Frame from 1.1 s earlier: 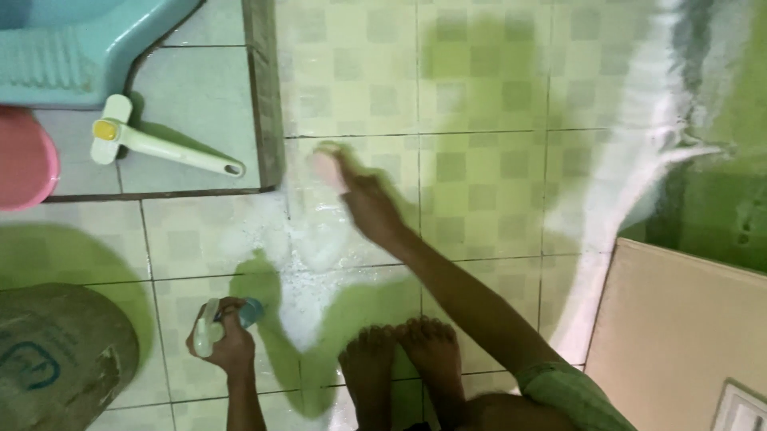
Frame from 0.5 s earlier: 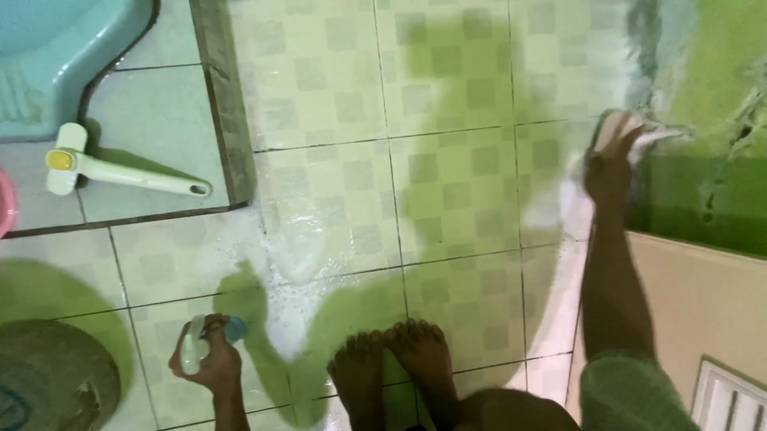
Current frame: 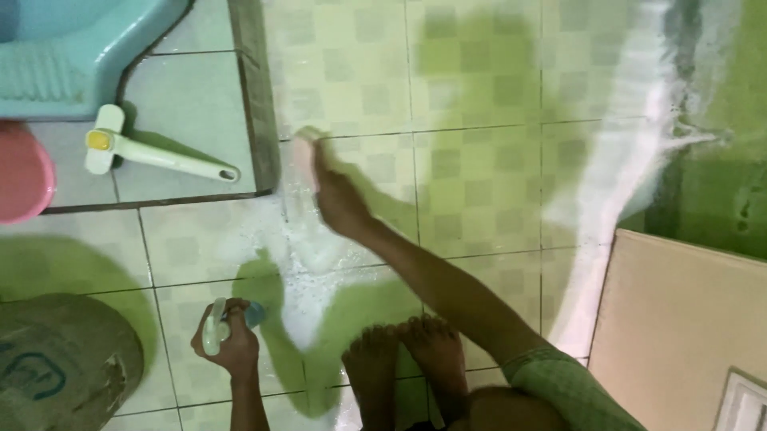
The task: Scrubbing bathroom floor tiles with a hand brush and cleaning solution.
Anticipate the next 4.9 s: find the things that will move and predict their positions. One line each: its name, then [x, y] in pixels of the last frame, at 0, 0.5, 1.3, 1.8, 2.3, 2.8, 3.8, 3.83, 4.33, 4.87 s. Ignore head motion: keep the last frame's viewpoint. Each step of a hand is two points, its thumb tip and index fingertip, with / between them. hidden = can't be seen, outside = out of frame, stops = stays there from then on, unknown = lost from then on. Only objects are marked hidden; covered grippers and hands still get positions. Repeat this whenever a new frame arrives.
pink scrub brush: [308, 163] [525, 143] [293, 154] [554, 101] [509, 106] [341, 99] [286, 102] [283, 98] [623, 87] [379, 60]
blue spray bottle with pale trigger: [232, 321] [225, 319] [228, 326] [224, 326] [225, 326] [223, 332] [224, 333] [223, 334] [217, 331] [224, 331]
left hand: [232, 310]/[243, 305] [226, 308]/[230, 304] [227, 312]/[235, 309] [225, 315]/[233, 314] [224, 312]/[231, 315] [223, 322]/[233, 316] [222, 324]/[230, 319] [220, 324]/[230, 320] [215, 323]/[227, 320] [222, 320]/[233, 317]
right hand: [316, 177]/[319, 150] [523, 173]/[527, 146] [313, 183]/[300, 133] [555, 128]/[551, 85] [504, 136]/[509, 88] [358, 122]/[340, 81] [305, 127]/[292, 81] [295, 128]/[283, 80] [606, 95]/[649, 70] [386, 87]/[391, 39]

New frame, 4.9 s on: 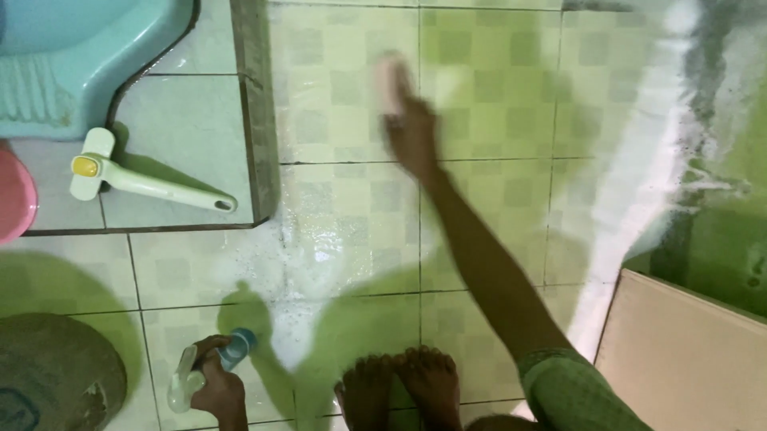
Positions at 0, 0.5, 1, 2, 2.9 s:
pink scrub brush: [392, 86] [475, 27] [677, 61] [370, 247] [432, 170]
blue spray bottle with pale trigger: [216, 362] [215, 363] [213, 362] [234, 355] [244, 349]
left hand: [215, 349]/[226, 346] [208, 355]/[221, 357] [342, 372]/[356, 364] [231, 340]/[240, 345] [238, 334]/[252, 331]
right hand: [398, 112]/[406, 66] [475, 54]/[488, 27] [663, 84]/[707, 53] [387, 244]/[379, 249] [441, 192]/[441, 164]

